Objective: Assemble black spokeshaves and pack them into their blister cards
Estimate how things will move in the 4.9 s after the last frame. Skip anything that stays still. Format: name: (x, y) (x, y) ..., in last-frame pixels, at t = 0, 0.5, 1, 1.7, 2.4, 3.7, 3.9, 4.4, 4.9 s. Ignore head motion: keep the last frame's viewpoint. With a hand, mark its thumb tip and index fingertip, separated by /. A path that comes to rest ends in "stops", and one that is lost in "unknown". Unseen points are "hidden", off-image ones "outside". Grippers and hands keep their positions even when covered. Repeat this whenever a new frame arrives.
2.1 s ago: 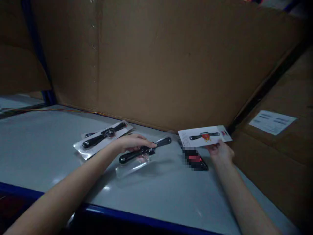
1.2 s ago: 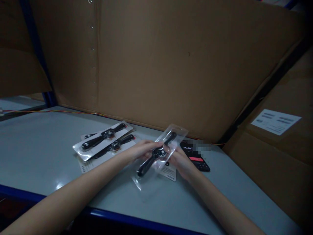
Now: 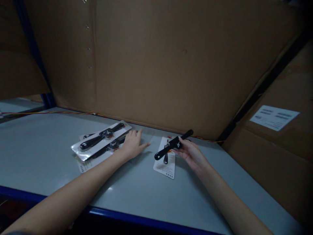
black spokeshave body: (174, 144) (163, 147) (160, 147) (155, 145) (154, 143) (155, 144) stops
left hand: (150, 143)/(144, 130) (169, 157)/(171, 150) (159, 155)/(163, 153) (158, 151)/(160, 149) (158, 148)/(160, 144) (159, 150)/(161, 146) (159, 149)/(160, 146) (159, 152)/(161, 147) (160, 152)/(162, 148)
right hand: (179, 139)/(177, 139) (167, 147)/(162, 137) (163, 154)/(164, 154) (167, 152)/(159, 147) (169, 149)/(161, 145) (167, 150)/(159, 147) (168, 149)/(159, 141) (163, 151)/(161, 145) (161, 149)/(163, 149)

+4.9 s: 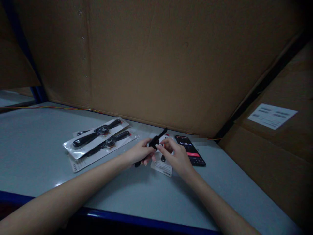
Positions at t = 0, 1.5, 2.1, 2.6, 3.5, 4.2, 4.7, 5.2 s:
black spokeshave body: (153, 144) (154, 148) (153, 147) (152, 146) (152, 146) (147, 140) (154, 141) (146, 139)
flat steel blade: hidden hidden hidden hidden hidden (151, 140) (159, 140) (168, 142)
left hand: (157, 150)/(159, 146) (158, 154)/(158, 151) (156, 153)/(158, 149) (155, 152)/(157, 148) (155, 151)/(158, 149) (152, 145)/(151, 143) (160, 146)/(159, 144) (151, 142)/(150, 141)
right hand: (159, 147)/(161, 147) (163, 151)/(157, 153) (161, 151)/(156, 152) (159, 151)/(157, 144) (159, 150)/(157, 147) (163, 150)/(159, 147) (161, 144)/(160, 148) (170, 141)/(173, 145)

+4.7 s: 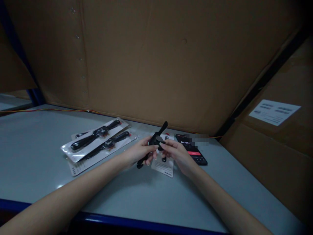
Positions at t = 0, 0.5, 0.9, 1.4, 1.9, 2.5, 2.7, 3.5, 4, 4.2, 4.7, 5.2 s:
black spokeshave body: (154, 142) (145, 140) (145, 143) (143, 154) (152, 141) stops
flat steel blade: (159, 140) (168, 142) (162, 150) (161, 151) (162, 151) (162, 152) (162, 151) hidden hidden hidden hidden hidden
white printed backing card: (95, 138) (95, 138) (95, 138) (95, 138) (94, 140) (98, 130) (102, 123) (148, 163) (151, 161) (152, 160) (150, 162) (156, 161)
clear plastic blister: (95, 137) (95, 137) (95, 137) (95, 137) (94, 139) (98, 129) (102, 122) (148, 160) (151, 159) (152, 158) (150, 160) (156, 160)
black spokeshave body: (99, 133) (99, 133) (99, 133) (99, 133) (97, 134) (102, 125) (105, 116) (149, 155) (151, 155) (152, 154) (149, 156) (156, 157)
left hand: (160, 147)/(160, 144) (151, 142)/(150, 141) (149, 144)/(148, 147) (146, 149)/(143, 147) (131, 130)/(127, 127) (111, 130)/(100, 119) (117, 119)/(101, 110) (158, 164)/(152, 148) (158, 165)/(153, 155) (157, 165)/(153, 154) (155, 167)/(152, 154) (152, 173)/(159, 157)
right hand: (161, 145)/(160, 148) (170, 141)/(173, 144) (166, 147)/(170, 153) (166, 148)/(171, 151) (166, 147)/(169, 147) (167, 146)/(169, 147) (167, 144)/(168, 146) (175, 136)/(170, 137) (179, 134)/(177, 134) (181, 133)/(178, 133) (178, 138)/(176, 137) (184, 134)/(182, 134)

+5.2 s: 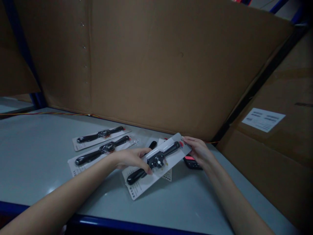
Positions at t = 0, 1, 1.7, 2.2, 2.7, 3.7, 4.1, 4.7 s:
white printed backing card: (156, 164) (153, 167) (169, 158) (185, 144) (206, 134) (189, 155) (172, 158) (178, 165)
clear plastic blister: (156, 163) (153, 166) (152, 164) (151, 164) (150, 159) (143, 146) (143, 146) (152, 155)
black spokeshave body: (156, 161) (152, 163) (153, 161) (152, 161) (152, 156) (142, 142) (143, 142) (153, 151)
left hand: (153, 176)/(159, 161) (145, 181)/(160, 164) (145, 179)/(162, 158) (145, 179)/(159, 164) (148, 170)/(158, 155) (144, 153)/(145, 140) (145, 153)/(145, 139) (152, 164)/(160, 148)
right hand: (182, 139)/(180, 139) (183, 143)/(180, 143) (197, 130)/(190, 133) (204, 130)/(201, 132) (205, 134)/(205, 132) (186, 150)/(185, 143) (172, 149)/(175, 144) (169, 144)/(160, 141)

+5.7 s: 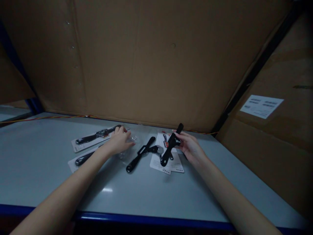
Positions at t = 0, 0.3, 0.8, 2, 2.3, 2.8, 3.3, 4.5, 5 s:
clear plastic blister: (128, 145) (129, 145) (137, 134) stops
black spokeshave body: (172, 142) (170, 144) (157, 147) (149, 143) stops
left hand: (136, 142)/(132, 136) (136, 141)/(133, 132) (163, 159)/(165, 153) (151, 149)/(152, 149) (151, 148)/(153, 140) (150, 147)/(152, 139) (150, 148)/(151, 139) (151, 150)/(153, 141) (151, 150)/(153, 141)
right hand: (175, 134)/(173, 132) (172, 136)/(170, 133) (163, 138)/(161, 135) (167, 144)/(159, 142) (162, 148)/(153, 142) (164, 147)/(154, 143) (163, 148)/(153, 142) (162, 149)/(152, 145) (163, 149)/(155, 148)

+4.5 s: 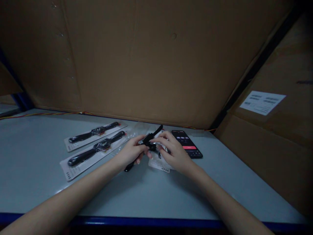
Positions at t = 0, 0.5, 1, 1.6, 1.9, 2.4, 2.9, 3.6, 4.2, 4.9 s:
black spokeshave body: (148, 141) (148, 142) (148, 144) (148, 143) (148, 143) (148, 144) (146, 145) (144, 145) (140, 142) (133, 152)
left hand: (150, 148)/(152, 139) (149, 148)/(152, 139) (150, 151)/(153, 140) (150, 152)/(154, 141) (150, 151)/(153, 140) (150, 152)/(154, 143) (147, 150)/(150, 142) (146, 150)/(149, 142) (143, 144)/(144, 143) (139, 144)/(138, 144)
right hand: (161, 147)/(151, 143) (162, 147)/(154, 147) (158, 149)/(152, 148) (161, 148)/(154, 147) (156, 146)/(157, 144) (160, 148)/(153, 150) (155, 153)/(152, 158) (150, 153)/(150, 147) (150, 154)/(148, 145) (153, 151)/(149, 143)

